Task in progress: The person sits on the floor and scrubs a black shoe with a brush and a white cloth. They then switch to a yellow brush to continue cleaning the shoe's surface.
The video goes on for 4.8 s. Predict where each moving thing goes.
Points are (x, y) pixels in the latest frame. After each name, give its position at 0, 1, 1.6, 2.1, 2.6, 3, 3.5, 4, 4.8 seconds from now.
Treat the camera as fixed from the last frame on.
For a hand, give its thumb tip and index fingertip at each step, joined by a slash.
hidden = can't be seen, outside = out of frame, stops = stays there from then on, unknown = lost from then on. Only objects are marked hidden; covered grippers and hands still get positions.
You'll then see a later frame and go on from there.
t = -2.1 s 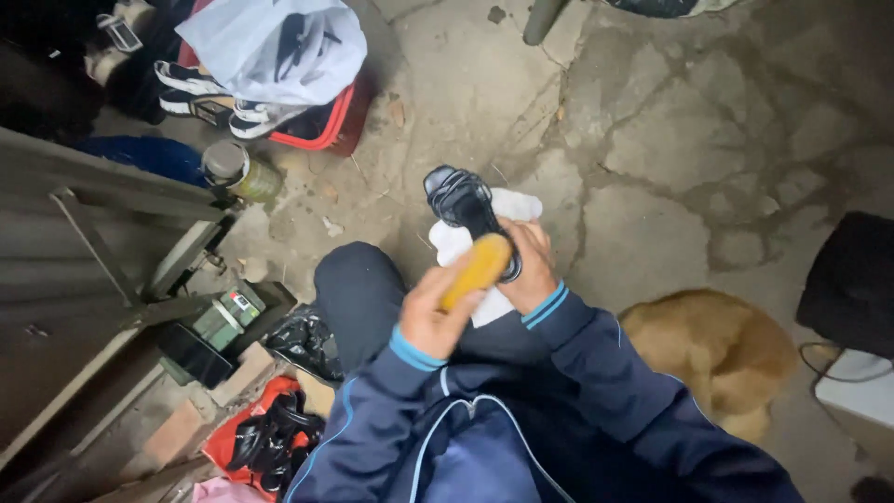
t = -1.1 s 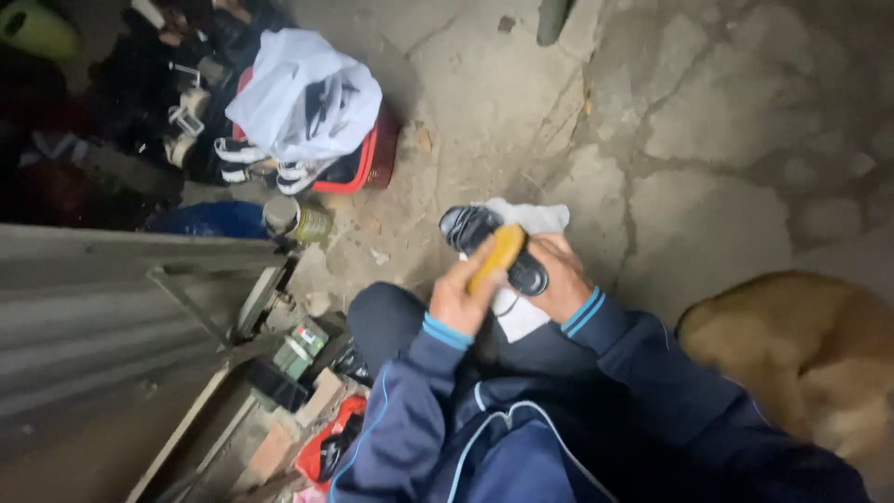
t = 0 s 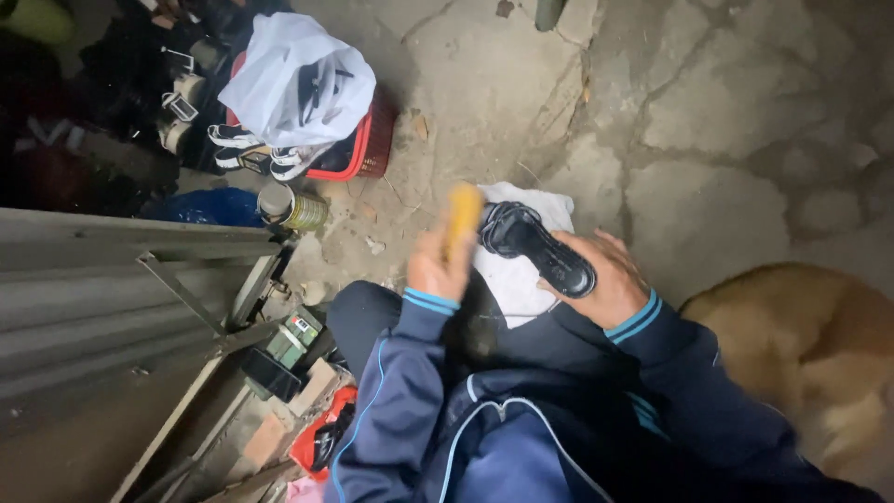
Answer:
yellow wooden shoe brush: (461, 222) (502, 257) (509, 260) (489, 223) (475, 211) (521, 228) (536, 245) (448, 213) (467, 227)
black strappy heeled sandal: (535, 246) (536, 253) (535, 258) (557, 226) (563, 226) (550, 231) (541, 225) (554, 233) (502, 216)
left hand: (466, 234)/(445, 209) (511, 278)/(498, 243) (527, 277)/(507, 237) (497, 244)/(486, 214) (491, 237)/(481, 208) (527, 248)/(517, 223) (537, 269)/(531, 231) (463, 227)/(439, 198) (480, 252)/(457, 213)
right hand: (542, 284)/(553, 229) (533, 292)/(552, 237) (554, 255)/(540, 243) (612, 216)/(590, 244) (613, 218)/(588, 247) (616, 216)/(571, 242) (634, 221)/(577, 255) (641, 215)/(584, 257) (543, 206)/(509, 219)

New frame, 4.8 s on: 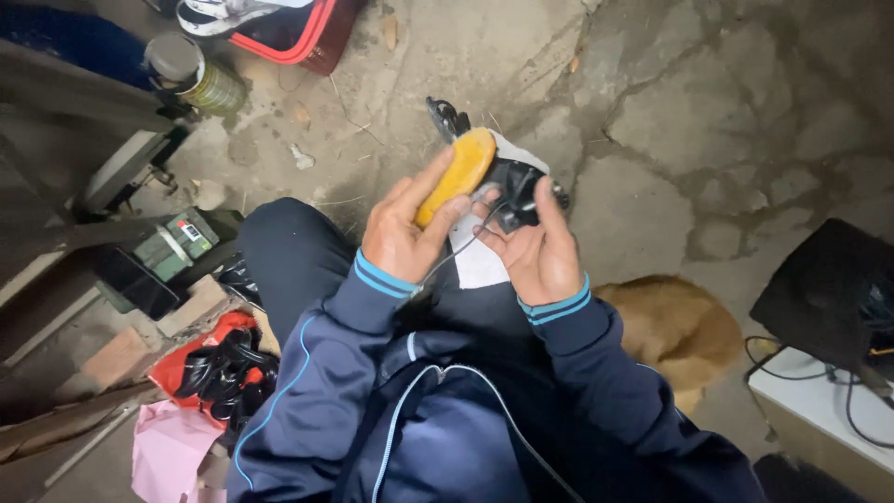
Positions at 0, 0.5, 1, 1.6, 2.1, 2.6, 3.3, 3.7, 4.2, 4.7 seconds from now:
yellow wooden shoe brush: (458, 175) (441, 237) (400, 294) (380, 230) (331, 237) (336, 243) (301, 234) (339, 247) (351, 247) (345, 218)
black strappy heeled sandal: (499, 173) (449, 177) (423, 193) (413, 213) (392, 239) (391, 242) (388, 259) (424, 245) (447, 243) (460, 266)
left hand: (464, 208)/(451, 155) (448, 253)/(418, 205) (405, 311)/(372, 267) (382, 253)/(346, 210) (370, 258)/(282, 196) (355, 255)/(288, 208) (350, 254)/(299, 199) (359, 273)/(312, 202) (367, 270)/(326, 213) (377, 243)/(333, 191)
right hand: (550, 177)/(503, 178) (494, 163)/(476, 150) (457, 166)/(423, 158) (435, 179)/(404, 158) (400, 260)/(398, 190) (397, 265)/(403, 224) (408, 281)/(397, 223) (394, 300)/(388, 227) (402, 297)/(412, 230) (390, 296)/(418, 223)

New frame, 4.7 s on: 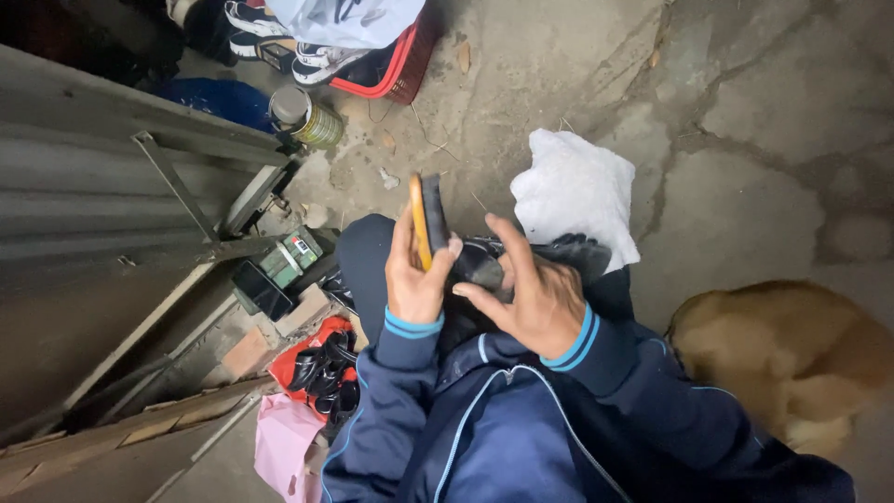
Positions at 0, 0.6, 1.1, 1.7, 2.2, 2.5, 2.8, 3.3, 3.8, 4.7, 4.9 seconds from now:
yellow wooden shoe brush: (425, 221) (445, 199) (445, 210) (452, 223) (509, 216) (510, 212) (494, 213) (474, 216) (483, 226) (529, 188) (535, 206)
black strappy heeled sandal: (531, 258) (508, 248) (510, 239) (511, 237) (558, 249) (553, 247) (548, 240) (541, 249) (574, 258) (560, 241) (553, 229)
left hand: (453, 243)/(415, 198) (459, 225)/(430, 185) (464, 235)/(442, 202) (482, 250)/(465, 217) (529, 243)/(512, 191) (533, 239)/(518, 184) (518, 242)/(509, 200) (504, 235)/(496, 220) (510, 238)/(508, 203) (542, 208)/(516, 161) (540, 221)/(515, 174)
right hand: (465, 289)/(489, 218) (517, 265)/(511, 226) (521, 258)/(526, 225) (530, 259)/(529, 226) (554, 265)/(569, 234) (554, 248)/(554, 226) (566, 220)/(564, 216) (561, 219)/(562, 207) (580, 214)/(557, 191) (584, 149)/(555, 133) (590, 151)/(553, 144)

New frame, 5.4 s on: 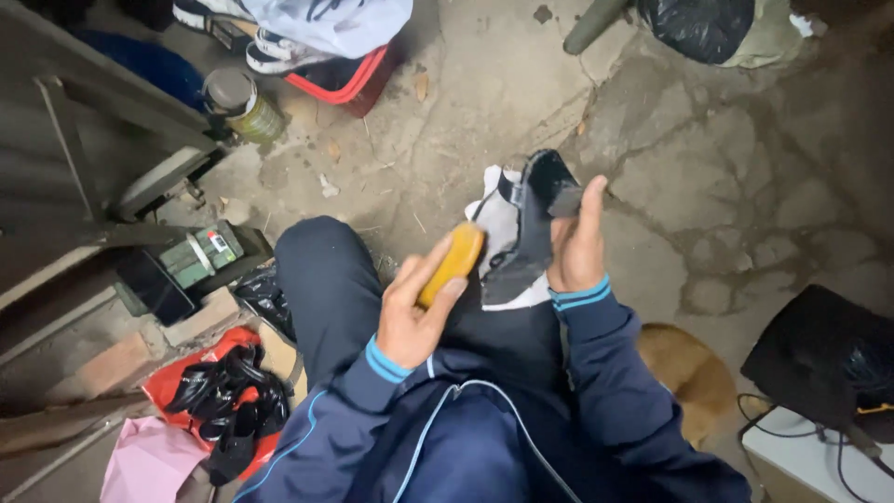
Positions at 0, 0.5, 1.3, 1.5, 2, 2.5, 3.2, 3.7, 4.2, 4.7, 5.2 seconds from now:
yellow wooden shoe brush: (451, 264) (447, 232) (489, 268) (491, 273) (475, 261) (480, 280) (515, 271) (487, 210) (477, 227) (451, 241) (461, 238)
black strappy heeled sandal: (529, 229) (512, 275) (539, 255) (533, 249) (535, 257) (542, 270) (561, 278) (525, 275) (516, 275) (487, 276) (498, 286)
left hand: (466, 288)/(456, 244) (472, 258)/(454, 206) (495, 289)/(500, 248) (501, 287)/(502, 256) (495, 294)/(502, 262) (485, 308)/(503, 272) (517, 303)/(533, 242) (520, 244)/(490, 184) (501, 238)/(465, 183) (467, 241)/(434, 202) (480, 244)/(449, 197)
right hand: (599, 193)/(544, 237) (543, 240)/(520, 204) (510, 285)/(511, 223) (512, 283)/(507, 221) (511, 292)/(506, 229) (507, 318)/(498, 248) (560, 307)/(552, 209) (573, 221)/(528, 202) (548, 223)/(513, 193) (517, 234)/(495, 206) (524, 223)/(496, 205)

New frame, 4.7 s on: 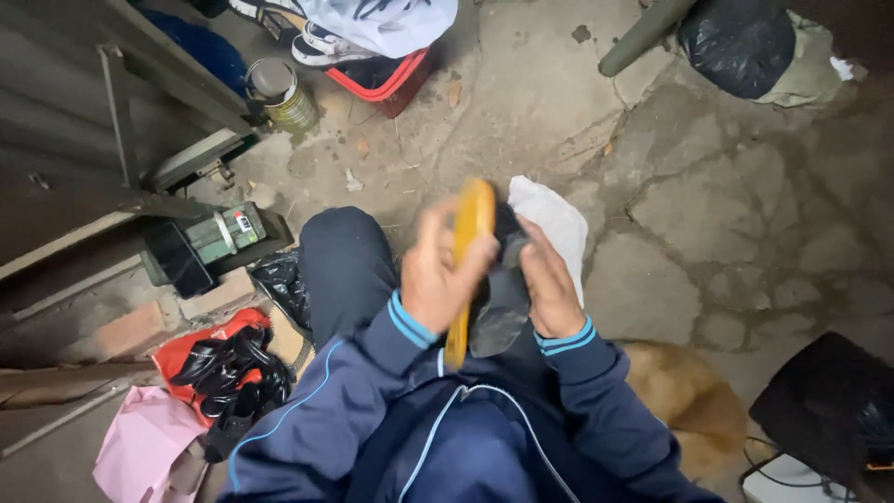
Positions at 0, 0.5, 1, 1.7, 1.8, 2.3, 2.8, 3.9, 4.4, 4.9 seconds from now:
yellow wooden shoe brush: (472, 240) (482, 239) (506, 267) (477, 233) (502, 268) (500, 270) (485, 283) (478, 266) (471, 277) (525, 269)
black strappy heeled sandal: (503, 279) (513, 291) (533, 283) (534, 260) (550, 250) (553, 267) (578, 237) (537, 225) (557, 233) (551, 252)
left hand: (488, 242)/(459, 201) (501, 246)/(475, 197) (527, 295)/(518, 236) (502, 256)/(480, 201) (517, 285)/(506, 225) (515, 292)/(513, 248) (490, 284)/(492, 253) (487, 262)/(475, 230) (493, 298)/(483, 254) (545, 293)/(536, 239)
right hand: (537, 241)/(518, 211) (546, 231)/(519, 211) (582, 209)/(534, 200) (510, 270)/(522, 206) (519, 289)/(529, 215) (527, 299)/(562, 235) (522, 278)/(542, 256) (507, 287)/(514, 259) (555, 266)/(556, 255) (593, 251)/(580, 282)

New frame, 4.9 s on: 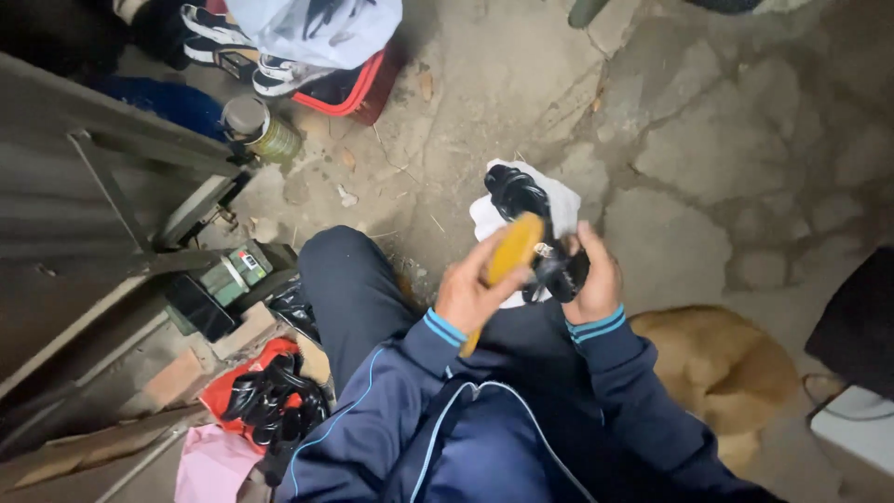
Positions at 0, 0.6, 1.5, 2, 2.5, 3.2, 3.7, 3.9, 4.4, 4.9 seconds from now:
yellow wooden shoe brush: (510, 256) (519, 243) (534, 252) (530, 260) (540, 266) (502, 235) (497, 238) (494, 241) (456, 203) (525, 235)
black strappy heeled sandal: (538, 231) (547, 228) (529, 211) (530, 210) (536, 223) (538, 230) (549, 238) (559, 244) (580, 244) (582, 242)
left hand: (536, 277)/(515, 223) (538, 259)/(520, 213) (556, 292)/(540, 239) (546, 289)/(532, 241) (557, 276)/(543, 234) (515, 258)/(500, 215) (511, 262)/(497, 214) (502, 263)/(491, 217) (475, 224)/(453, 188) (534, 255)/(523, 213)
right hand: (582, 220)/(574, 255) (586, 220)/(567, 225) (581, 219)/(561, 233) (575, 207)/(552, 215) (575, 233)/(563, 235) (571, 220)/(559, 231) (581, 288)/(605, 235) (587, 283)/(611, 233) (641, 238)/(609, 233) (634, 232)/(602, 230)

